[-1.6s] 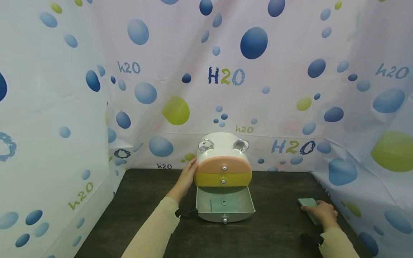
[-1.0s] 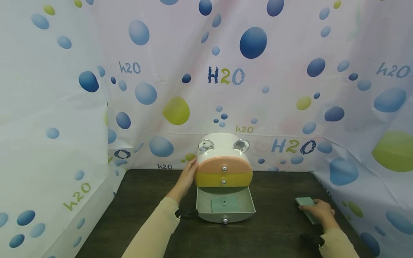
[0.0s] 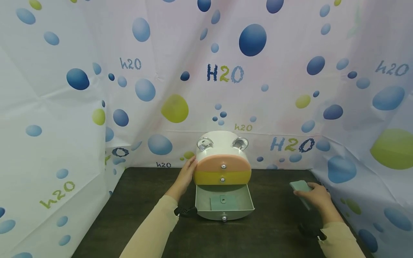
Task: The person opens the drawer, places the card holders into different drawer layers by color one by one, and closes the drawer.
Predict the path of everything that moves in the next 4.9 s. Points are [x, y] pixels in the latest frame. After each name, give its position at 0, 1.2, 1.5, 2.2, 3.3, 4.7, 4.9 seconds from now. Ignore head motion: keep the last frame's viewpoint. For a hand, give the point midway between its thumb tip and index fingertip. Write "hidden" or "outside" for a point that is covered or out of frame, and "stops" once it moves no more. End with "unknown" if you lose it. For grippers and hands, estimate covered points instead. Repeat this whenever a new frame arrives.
mint green card holder: [303, 191] [295, 181] [292, 180] [282, 175] [260, 172] [240, 180] [238, 182]
right hand: [304, 187] [295, 177] [292, 176] [281, 173] [257, 172] [237, 181] [236, 182]

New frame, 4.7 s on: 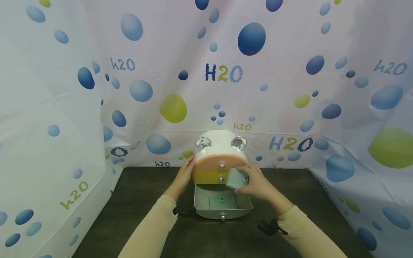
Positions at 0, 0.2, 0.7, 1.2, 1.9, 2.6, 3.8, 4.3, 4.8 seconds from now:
mint green card holder: [238, 179] [237, 181] [234, 182] [232, 183] [224, 195] stops
right hand: [236, 180] [235, 181] [232, 183] [230, 185] [228, 186] [229, 188] [226, 198] [224, 209] [224, 217]

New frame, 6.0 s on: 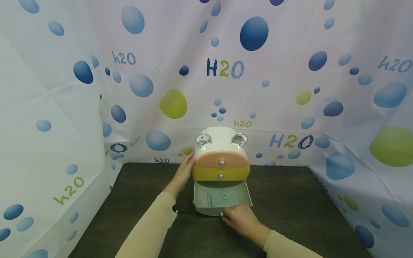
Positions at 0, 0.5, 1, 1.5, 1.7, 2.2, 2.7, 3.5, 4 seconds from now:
pale green organizer drawer: [223, 199] [222, 197] [222, 195] [221, 194] [221, 193] [221, 192] [222, 190] [222, 188] [221, 187]
right hand: [224, 219] [224, 215] [223, 210] [222, 207] [222, 206] [221, 203] [222, 200] [221, 193] [221, 191]

